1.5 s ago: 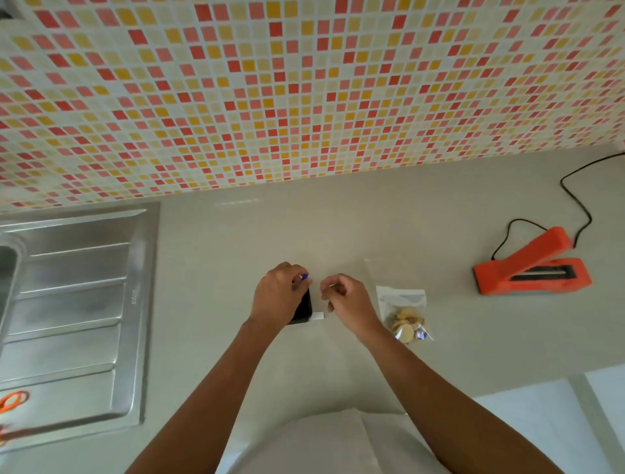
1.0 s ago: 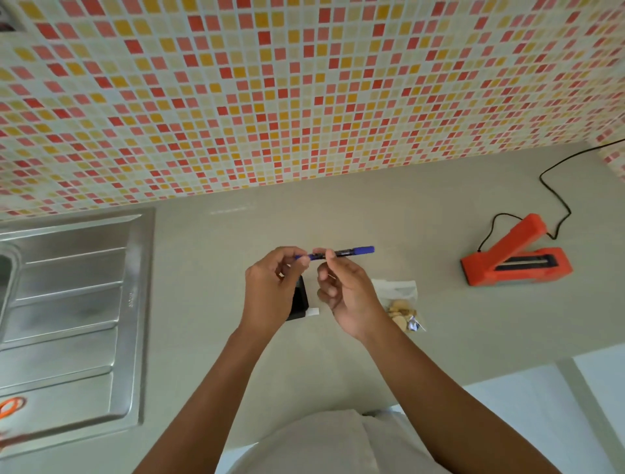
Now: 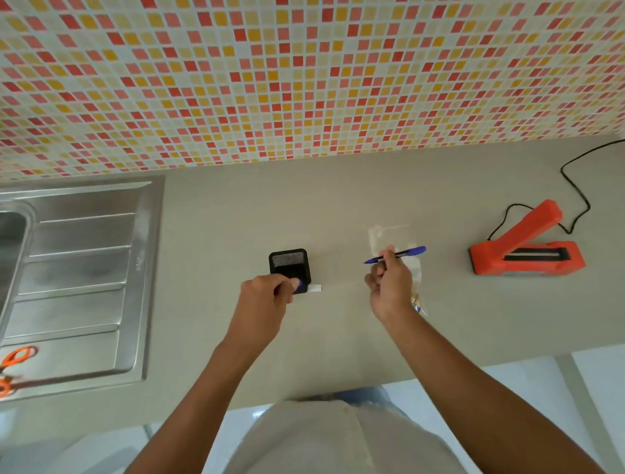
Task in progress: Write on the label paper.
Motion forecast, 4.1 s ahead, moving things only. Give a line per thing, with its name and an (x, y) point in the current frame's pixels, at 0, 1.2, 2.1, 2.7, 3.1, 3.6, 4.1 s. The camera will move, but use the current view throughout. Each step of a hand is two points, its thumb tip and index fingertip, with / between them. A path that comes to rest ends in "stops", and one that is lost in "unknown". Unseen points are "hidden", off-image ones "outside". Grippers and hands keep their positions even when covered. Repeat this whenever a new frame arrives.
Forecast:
blue marker pen: (395, 255) (370, 279) (367, 268) (359, 273) (348, 279) (341, 285) (340, 287)
small blue pen cap: (298, 285) (291, 311) (291, 311) hidden hidden hidden hidden
left hand: (290, 282)/(292, 298) (331, 302)/(321, 292) (309, 295)/(318, 287) (322, 283)/(321, 286) (311, 295)/(319, 297) (321, 291)/(319, 295) (317, 298)/(316, 300)
right hand: (388, 247)/(380, 255) (361, 259)/(346, 275) (356, 254)/(346, 259) (344, 257)/(332, 269) (332, 266)/(325, 280) (327, 273)/(326, 292) (327, 277)/(325, 293)

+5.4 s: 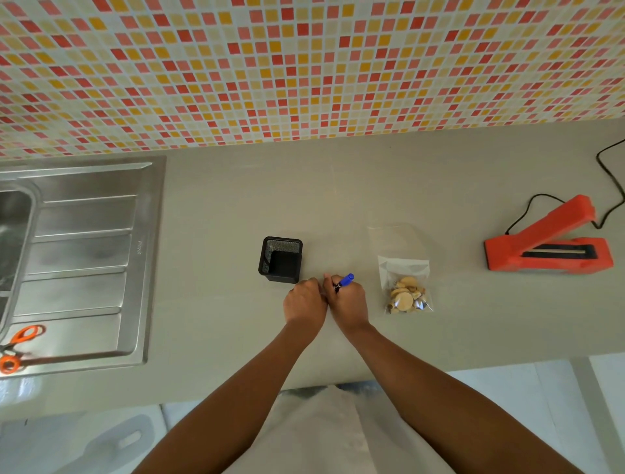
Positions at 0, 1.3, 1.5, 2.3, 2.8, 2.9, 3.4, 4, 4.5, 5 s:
blue marker pen: (339, 285) (337, 285) (337, 285) (343, 285) (345, 284) (345, 284) (347, 282) (351, 282) (367, 289) (353, 286)
small white label: hidden hidden hidden (325, 294) (325, 294) (325, 294) (326, 294) (328, 296) (329, 297) (319, 310)
left hand: (319, 289)/(317, 291) (318, 289)/(316, 291) (319, 289)/(317, 291) (320, 293)/(319, 289) (321, 292)/(319, 288) (322, 292)/(319, 289) (322, 292)/(319, 288) (321, 293)/(318, 289) (317, 294)/(314, 295) (310, 303)/(309, 305)
right hand: (329, 276)/(332, 298) (326, 278)/(330, 298) (327, 278)/(330, 298) (332, 279)/(335, 299) (333, 278)/(338, 299) (331, 278)/(336, 298) (334, 277)/(340, 298) (339, 277)/(341, 300) (350, 274)/(337, 290) (333, 272)/(323, 288)

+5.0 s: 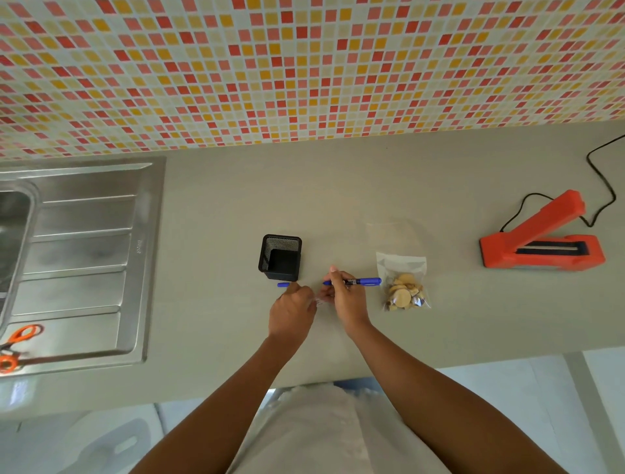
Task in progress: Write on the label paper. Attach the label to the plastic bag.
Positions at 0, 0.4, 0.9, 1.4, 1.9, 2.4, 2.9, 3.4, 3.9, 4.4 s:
blue marker pen: (352, 282) (349, 283) (347, 281) (344, 275) (346, 278) (345, 277) (349, 279) (330, 264) (271, 238) (269, 246)
small blue pen cap: (283, 285) (282, 282) (288, 291) (309, 295) (317, 302) (317, 297) (326, 292) (311, 276) (244, 230) (262, 235)
left hand: (310, 300)/(308, 302) (282, 301)/(283, 284) (285, 295)/(289, 289) (307, 301)/(309, 296) (319, 306)/(321, 302) (321, 299)/(323, 298) (322, 292)/(328, 297) (308, 275)/(312, 280) (249, 228)/(250, 231) (264, 234)/(263, 239)
right hand: (332, 269)/(322, 285) (338, 268)/(321, 287) (329, 270)/(320, 286) (332, 269)/(321, 293) (342, 266)/(330, 291) (341, 267)/(331, 291) (336, 276)/(331, 299) (332, 281)/(322, 286) (322, 308)/(312, 292) (320, 306)/(312, 292)

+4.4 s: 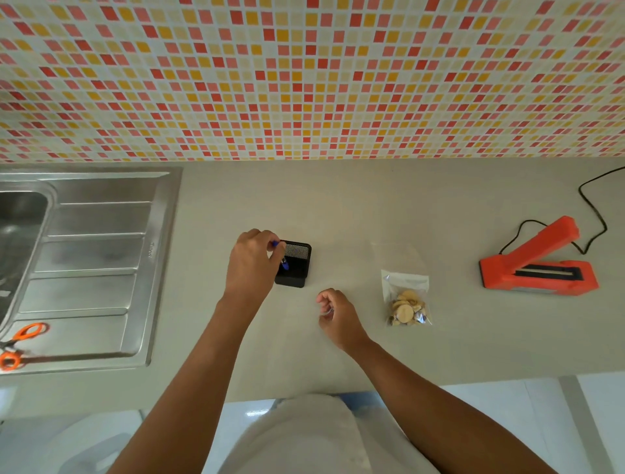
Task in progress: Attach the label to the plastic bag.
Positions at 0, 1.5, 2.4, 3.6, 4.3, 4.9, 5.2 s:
blue marker pen: (280, 256) (276, 271) stops
small blue pen cap: (274, 244) (266, 269) stops
small white label: (327, 312) (327, 318) (342, 310) (376, 242) (354, 241) (416, 256) (414, 276)
white label backing paper: hidden hidden hidden hidden (344, 240) (355, 270) (361, 296)
left hand: (278, 243)/(277, 247) (325, 318)/(319, 317) (332, 309)/(334, 311) (344, 237)/(354, 244) (335, 234)/(345, 242) (335, 264)/(340, 273) (337, 293)/(343, 302)
right hand: (325, 317)/(318, 303) (339, 311)/(328, 299) (334, 309)/(334, 315) (355, 240)/(370, 233) (354, 237)/(349, 235) (409, 249)/(408, 254) (405, 272)/(402, 274)

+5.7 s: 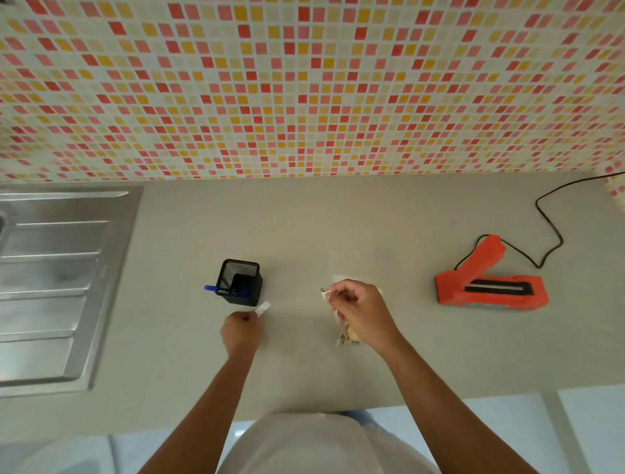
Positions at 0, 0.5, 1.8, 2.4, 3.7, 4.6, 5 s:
small white label: (327, 294) (320, 291) (343, 272) (357, 279) (357, 290) stops
white label backing paper: (263, 308) (303, 160) stops
left hand: (252, 316)/(258, 323) (248, 314)/(246, 314) (347, 273)/(338, 269) (351, 282)/(351, 272) (349, 292)/(352, 291) stops
right hand: (328, 294)/(327, 298) (321, 291)/(322, 295) (363, 288)/(341, 276) (361, 280)/(361, 280) (359, 293)/(361, 292) stops

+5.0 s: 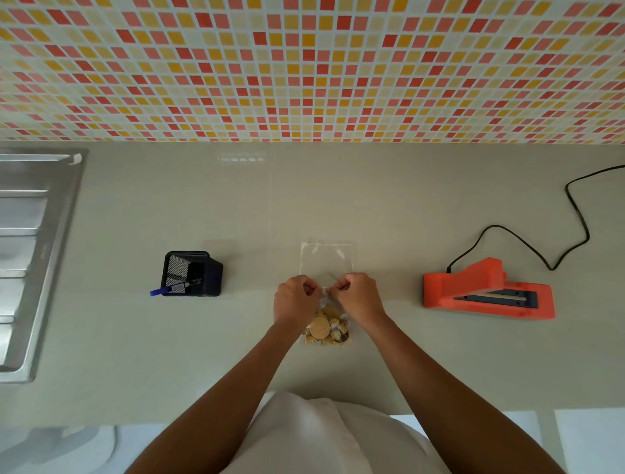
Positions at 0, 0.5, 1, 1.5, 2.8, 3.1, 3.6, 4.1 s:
small white label: (325, 290) (324, 290) (324, 290) (326, 291) (323, 216) stops
clear plastic bag of biscuits: (327, 304) (327, 304) (326, 303) (326, 302) (324, 226) stops
left hand: (318, 289)/(318, 291) (318, 288)/(314, 290) (312, 288)/(310, 288) (307, 288)/(302, 292) (307, 225)/(302, 228) (310, 236)/(292, 223) (386, 314)/(376, 290) (453, 321)/(435, 284)
right hand: (329, 291)/(334, 293) (329, 291)/(336, 294) (332, 286)/(340, 290) (342, 291)/(348, 292) (352, 225)/(354, 221) (354, 239)/(357, 232) (423, 327)/(419, 325) (537, 330)/(553, 314)

